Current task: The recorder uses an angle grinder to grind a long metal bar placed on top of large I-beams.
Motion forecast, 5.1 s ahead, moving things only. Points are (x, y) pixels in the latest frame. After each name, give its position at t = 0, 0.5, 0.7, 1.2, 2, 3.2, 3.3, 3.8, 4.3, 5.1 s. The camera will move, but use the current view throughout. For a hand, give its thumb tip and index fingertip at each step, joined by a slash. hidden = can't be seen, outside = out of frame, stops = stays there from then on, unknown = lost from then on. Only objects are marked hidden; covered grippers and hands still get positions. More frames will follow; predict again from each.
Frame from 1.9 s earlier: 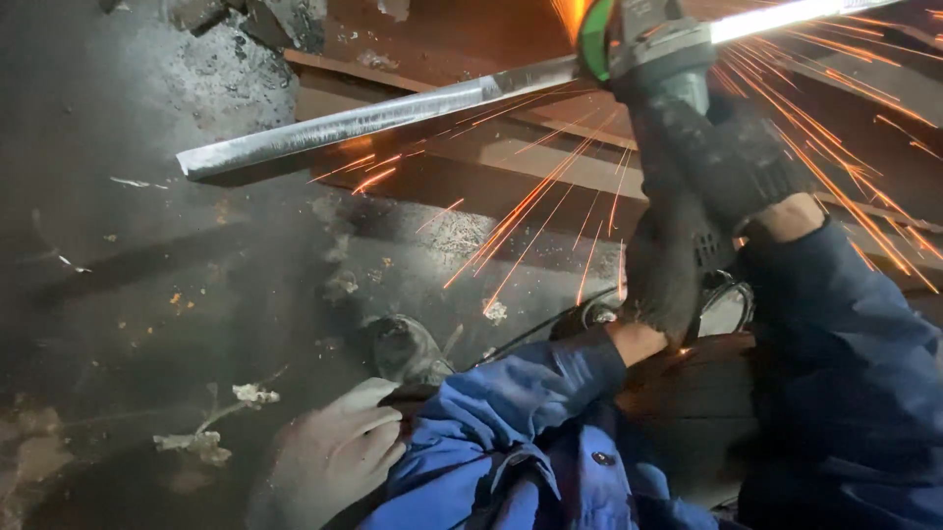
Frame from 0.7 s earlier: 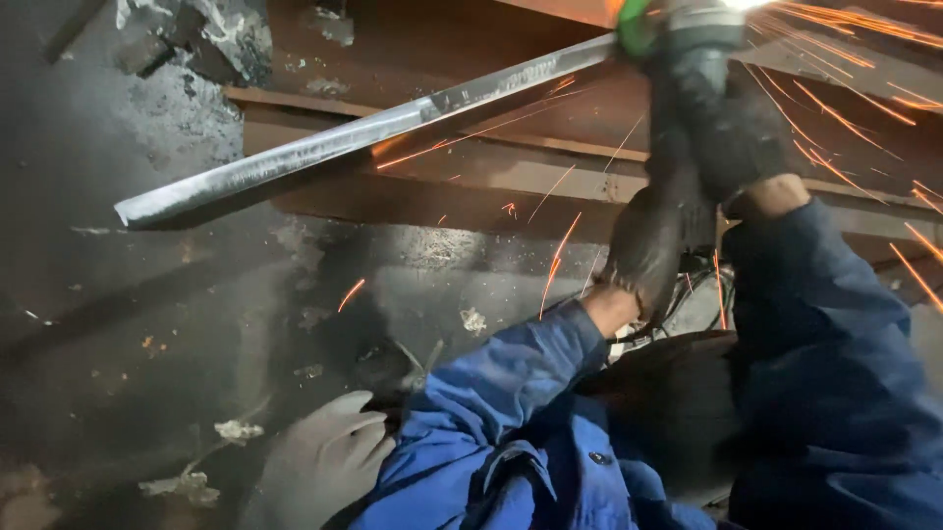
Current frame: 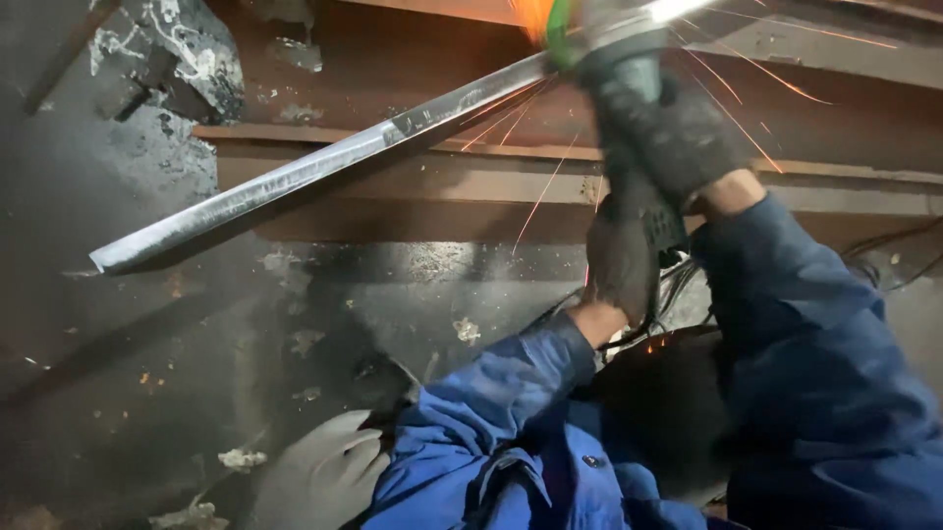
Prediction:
angle grinder with green disc: (626, 81) (711, 54) (653, 67) (740, 31) (516, 128) (504, 134) (553, 115) (450, 156) (452, 152) (425, 142)
left hand: (640, 181)/(668, 198) (686, 167)/(681, 177) (673, 181)/(685, 183) (714, 153)/(721, 159) (579, 223)/(598, 214) (379, 490)/(370, 465) (385, 478)/(379, 461) (369, 499)/(366, 472) (377, 510)/(381, 482) (522, 426)/(515, 408)
right hand: (582, 119)/(598, 100) (635, 103)/(654, 81) (633, 100)/(649, 80) (673, 86)/(689, 72) (508, 178)/(495, 148) (545, 178)/(525, 134) (549, 169)/(531, 127) (463, 181)/(469, 151) (499, 186)/(486, 157) (425, 187)/(424, 127)

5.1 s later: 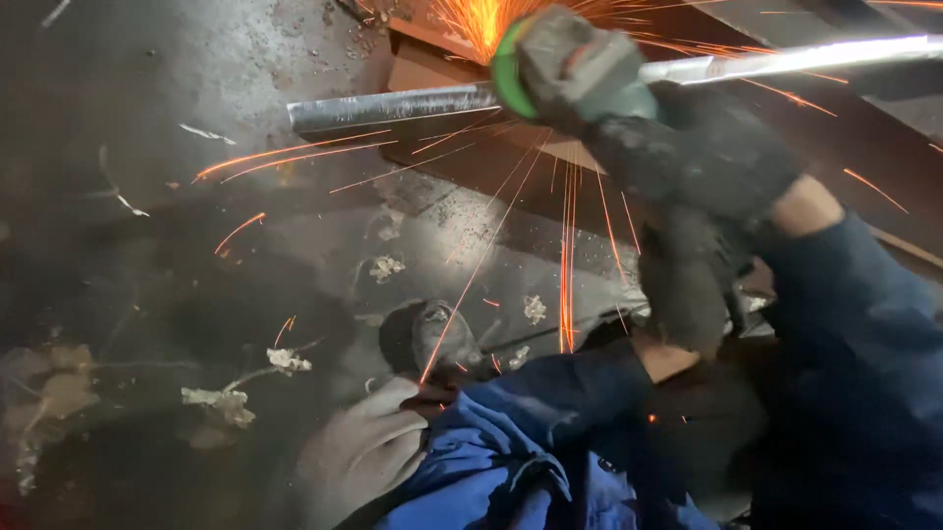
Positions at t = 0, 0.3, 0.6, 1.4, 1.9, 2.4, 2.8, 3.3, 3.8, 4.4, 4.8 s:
angle grinder with green disc: (613, 106) (660, 91) (568, 109) (669, 128) (625, 136) (815, 118) (767, 122) (727, 151) (880, 140) (900, 130) (783, 159)
left hand: (599, 426)/(594, 406) (607, 389)/(604, 374) (606, 386)/(605, 369) (615, 364)/(617, 341) (697, 344)/(711, 317) (761, 354)/(775, 324) (807, 292)/(812, 276) (745, 251)/(767, 249) (832, 239)/(848, 265) (824, 226)/(836, 261) (787, 261)/(814, 276)
right hand: (602, 151)/(612, 90) (589, 147)/(586, 87) (584, 160)/(584, 96) (647, 170)/(627, 122) (664, 180)/(656, 117) (763, 141)/(761, 127) (761, 145)/(761, 138) (708, 179)/(739, 149) (804, 156)/(826, 134) (807, 171)/(834, 146) (766, 185)/(798, 147)

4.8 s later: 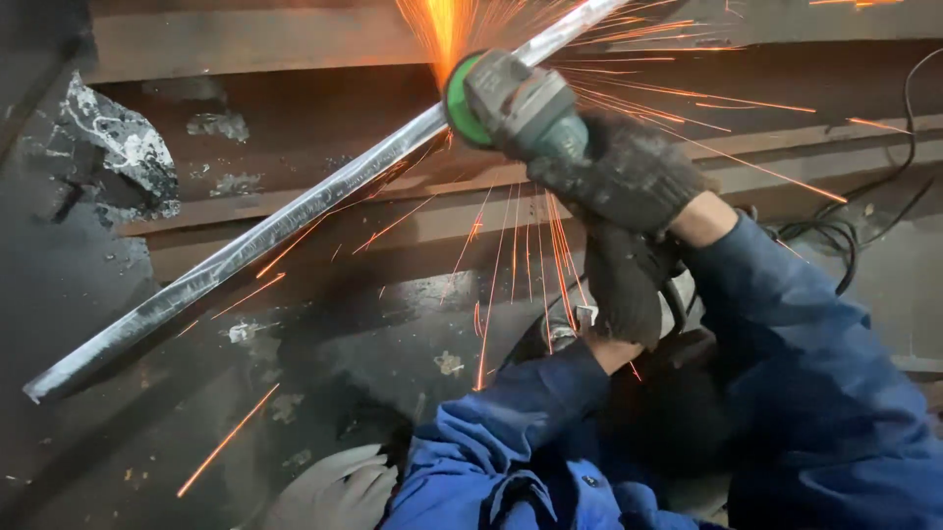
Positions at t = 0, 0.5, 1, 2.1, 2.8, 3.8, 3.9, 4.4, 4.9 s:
angle grinder with green disc: (553, 135) (601, 77) (642, 52) (488, 136) (481, 132) (495, 112) (462, 137) (477, 147) (546, 106)
left hand: (614, 213)/(644, 213) (628, 178)/(656, 188) (637, 167)/(657, 166) (567, 216)/(581, 204) (574, 226)/(589, 222) (584, 215)/(597, 207) (589, 216)/(599, 212) (560, 230)/(577, 214) (612, 218)/(617, 207)
right hand: (536, 174)/(558, 120) (578, 150)/(580, 96) (580, 114)/(613, 81) (478, 186)/(497, 130) (457, 184)/(477, 141) (464, 151)/(486, 102) (446, 180)/(470, 119) (465, 188)/(490, 138) (511, 156)/(545, 122)

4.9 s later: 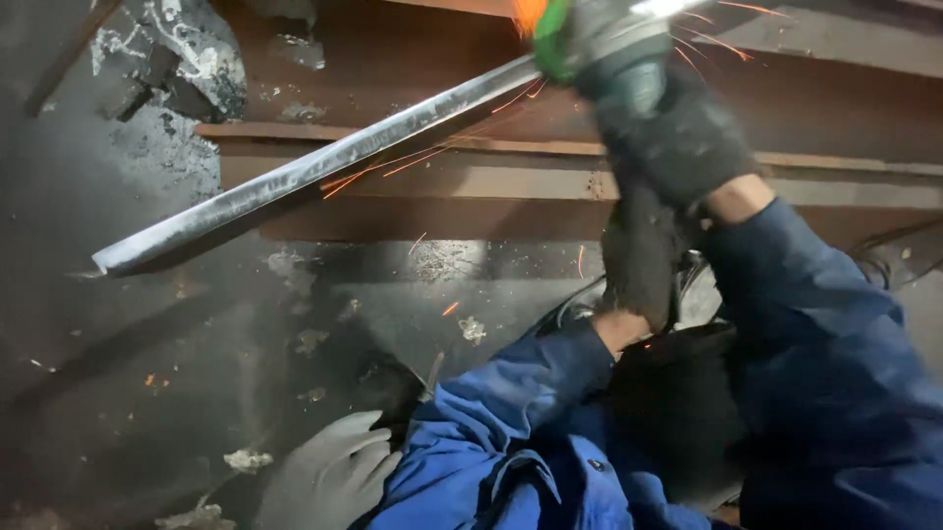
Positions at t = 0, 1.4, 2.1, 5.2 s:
angle grinder with green disc: (631, 81) (630, 138) (708, 90) (802, 29)
left hand: (671, 204)/(676, 196) (643, 218)/(643, 205) (711, 191)/(709, 205) (875, 141)/(848, 113)
right hand: (589, 123)/(625, 98) (628, 181)/(642, 143) (679, 119)/(702, 96) outside

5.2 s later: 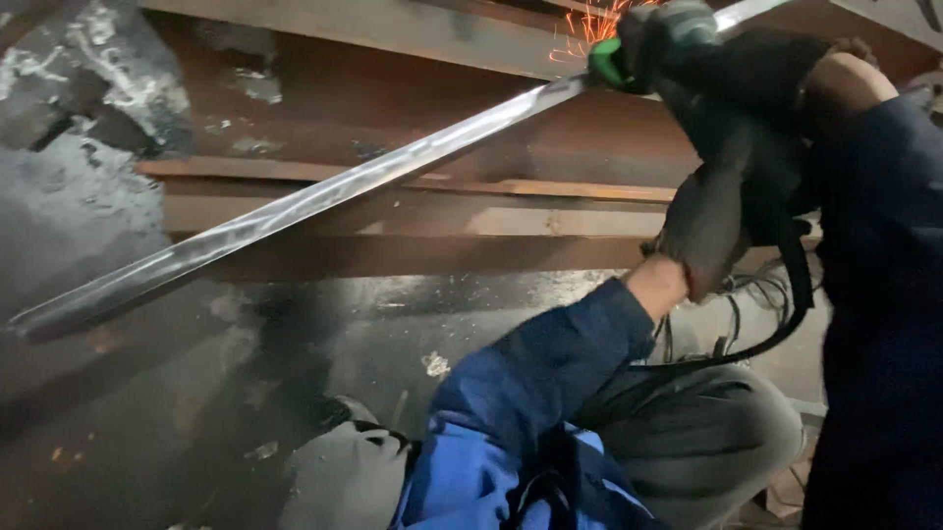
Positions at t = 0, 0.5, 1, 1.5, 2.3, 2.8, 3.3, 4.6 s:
angle grinder with green disc: (695, 81) (543, 160) (214, 282) (460, 215) (367, 256) (609, 165) (649, 155) (417, 228)
long shiny metal bar: (464, 132) (464, 132) (464, 132) (464, 132) (464, 132) (464, 132) (452, 143) (429, 142)
left hand: (760, 177)/(737, 153) (576, 238)/(591, 230) (438, 248)/(442, 224) (535, 259)/(525, 235) (477, 275)/(510, 248) (578, 237)/(606, 270) (424, 178)/(401, 161) (73, 315)/(23, 295)
right hand: (875, 215)/(899, 156) (558, 242)/(564, 178) (193, 360)/(146, 261) (427, 285)/(437, 220) (354, 337)/(350, 241) (591, 193)/(616, 183) (636, 157)/(648, 159) (409, 264)/(425, 195)

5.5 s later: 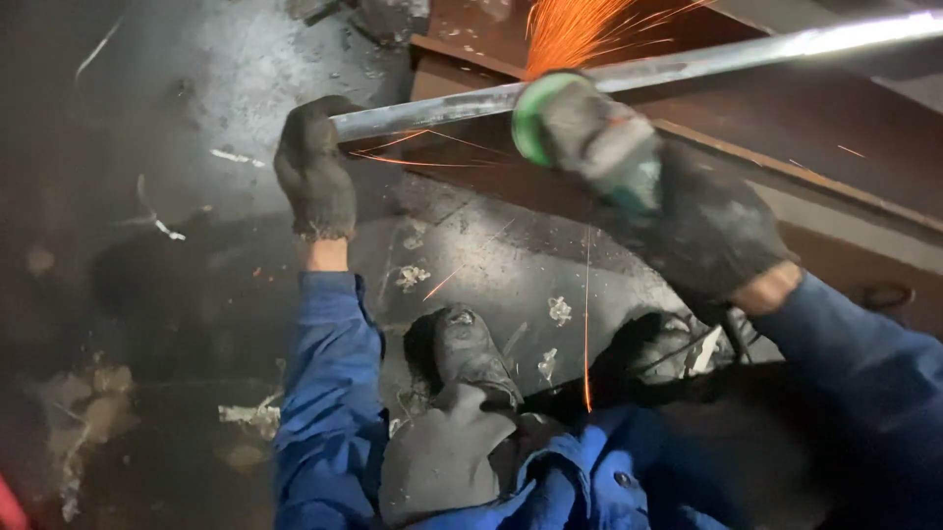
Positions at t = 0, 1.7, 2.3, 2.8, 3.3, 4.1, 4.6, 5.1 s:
angle grinder with green disc: (622, 174) (632, 106) hidden hidden hidden hidden hidden hidden
long shiny metal bar: (656, 69) (676, 61) (672, 77) (647, 87) (671, 79) (717, 83) (714, 82) (706, 85)
left hand: (313, 113)/(341, 107) (308, 123)/(345, 110) (321, 128)/(340, 123) (546, 139)/(517, 108) (554, 139)/(524, 93) (688, 117)/(658, 96) (696, 113)/(665, 89) (688, 112)/(663, 83)
right hand: (601, 219)/(629, 140) (703, 90)/(667, 89) unknown

